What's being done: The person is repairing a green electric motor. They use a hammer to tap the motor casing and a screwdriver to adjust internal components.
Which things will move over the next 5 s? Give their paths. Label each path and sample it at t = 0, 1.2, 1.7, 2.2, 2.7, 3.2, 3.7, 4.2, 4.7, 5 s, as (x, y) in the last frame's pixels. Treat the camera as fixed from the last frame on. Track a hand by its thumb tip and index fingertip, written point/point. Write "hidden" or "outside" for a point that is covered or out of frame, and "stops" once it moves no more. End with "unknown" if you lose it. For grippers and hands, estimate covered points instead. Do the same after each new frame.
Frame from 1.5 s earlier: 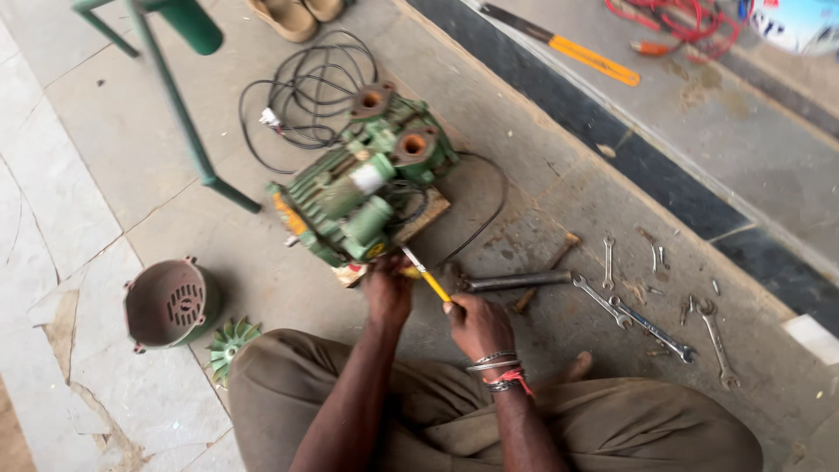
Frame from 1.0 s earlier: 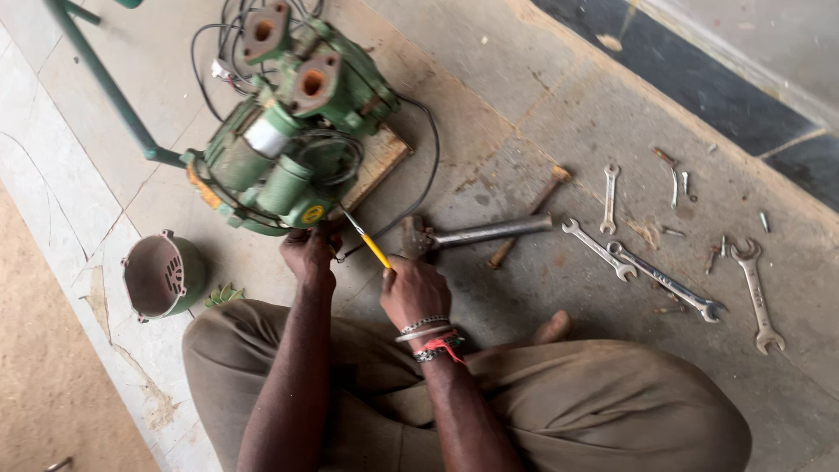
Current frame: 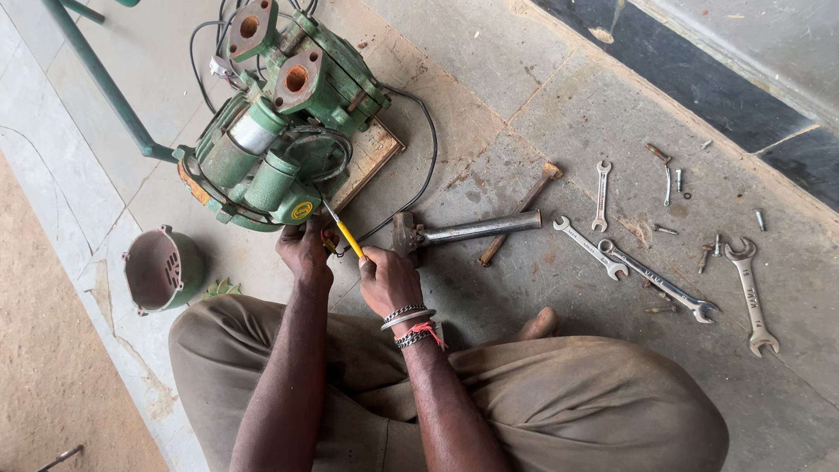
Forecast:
yellow screwdriver with green handle: (357, 249) (406, 256) (430, 247) (419, 245) (431, 260) (408, 267) (400, 275) (402, 272) stops
left hand: (317, 210)/(317, 207) (404, 219)/(409, 214) (408, 217)/(405, 196) (414, 220)/(408, 202) (390, 214)/(394, 203) (361, 209)/(370, 204) (360, 217)/(364, 211) (364, 217)/(366, 209) (369, 220)/(370, 207) (383, 228)/(376, 210)
right hand: (354, 247)/(356, 249) (410, 282)/(420, 272) (434, 258)/(436, 263) (415, 253)/(432, 252) (431, 273)/(442, 275) (407, 277)/(417, 274) (399, 285)/(409, 280) (401, 281)/(408, 279) (400, 277)/(408, 275) (398, 283)/(413, 272)

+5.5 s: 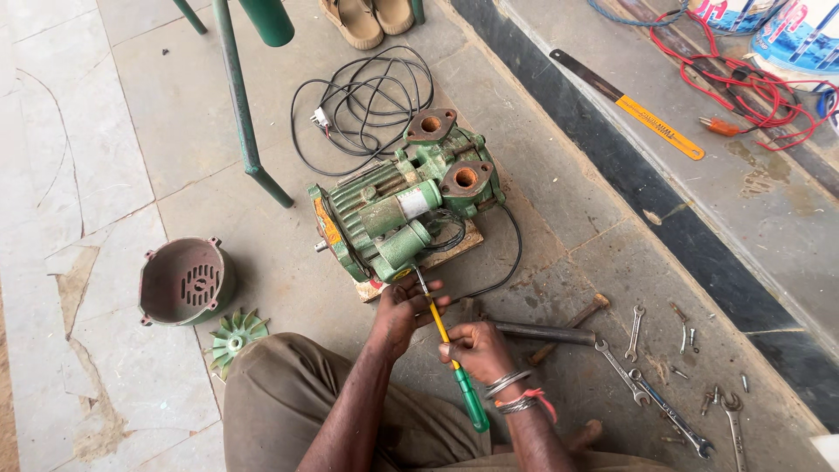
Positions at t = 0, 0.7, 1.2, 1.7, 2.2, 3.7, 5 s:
yellow screwdriver with green handle: (447, 344) (451, 323) (454, 334) (453, 338) (448, 342) (506, 316) (498, 329)
small green terminal box cover: (400, 274) (397, 269) (397, 270) (399, 273) (400, 272) (448, 328) (711, 376)
left hand: (433, 297)/(424, 274) (447, 288)/(424, 269) (437, 285)/(433, 260) (442, 293)/(427, 273) (438, 295)/(427, 283) (467, 360)/(448, 309) (512, 381)/(505, 344)
right hand: (441, 348)/(445, 345) (442, 338)/(449, 326) (451, 318)/(441, 317) (442, 335)/(450, 325) (438, 346)/(451, 338) (466, 285)/(459, 287) (517, 311)/(532, 281)

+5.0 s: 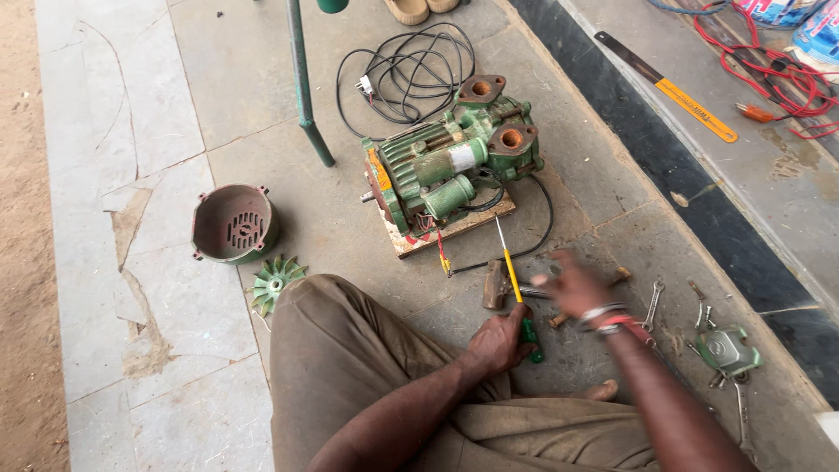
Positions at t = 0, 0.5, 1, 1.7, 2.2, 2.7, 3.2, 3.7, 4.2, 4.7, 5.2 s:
yellow screwdriver with green handle: (519, 298) (521, 289) (571, 252) (590, 249) stops
left hand: (529, 347)/(524, 313) (430, 235)/(436, 239) (431, 219)/(435, 219) (424, 221)/(436, 225) (417, 222)/(417, 232) (421, 221)/(419, 237) (416, 185)/(352, 143) (408, 183)/(356, 150) (413, 195)/(357, 157) (421, 193)/(366, 147) (417, 209)/(360, 153)
right hand: (541, 280)/(557, 254) (509, 285)/(519, 268) (569, 257)/(565, 238) (514, 302)/(517, 279) (514, 307)/(516, 279) (512, 307)/(513, 279) (522, 302)/(510, 275) (522, 304)/(512, 277) (523, 299)/(512, 274) (523, 301)/(514, 274) (515, 304)/(520, 275)

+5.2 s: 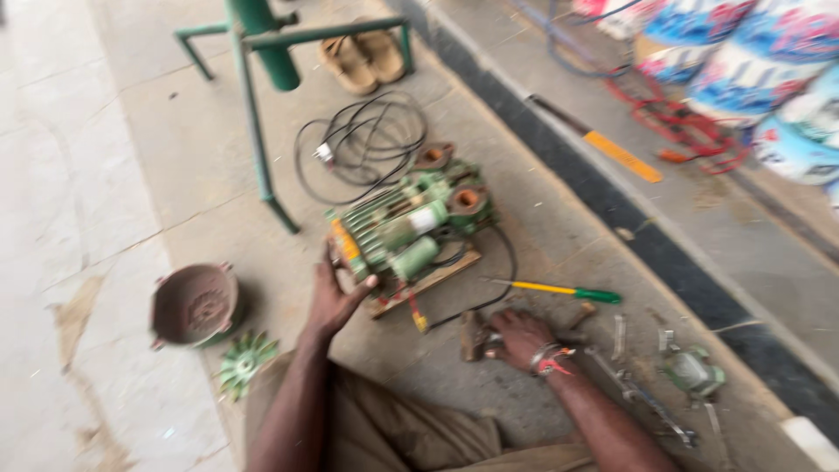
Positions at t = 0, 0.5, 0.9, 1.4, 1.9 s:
metal-handled hammer: (502, 340) (498, 340) (425, 347) (407, 309) (399, 309)
green electric pump motor: (409, 219) (411, 224) (414, 228) (417, 234) (419, 234)
left hand: (384, 272)/(323, 223) (313, 234)/(326, 226) (323, 218)/(345, 207) (320, 222)/(352, 216) (320, 224)/(352, 218)
right hand: (490, 351)/(492, 322) (489, 347)/(496, 326) (441, 367)/(426, 356) (421, 324)/(413, 319) (422, 320)/(413, 315)

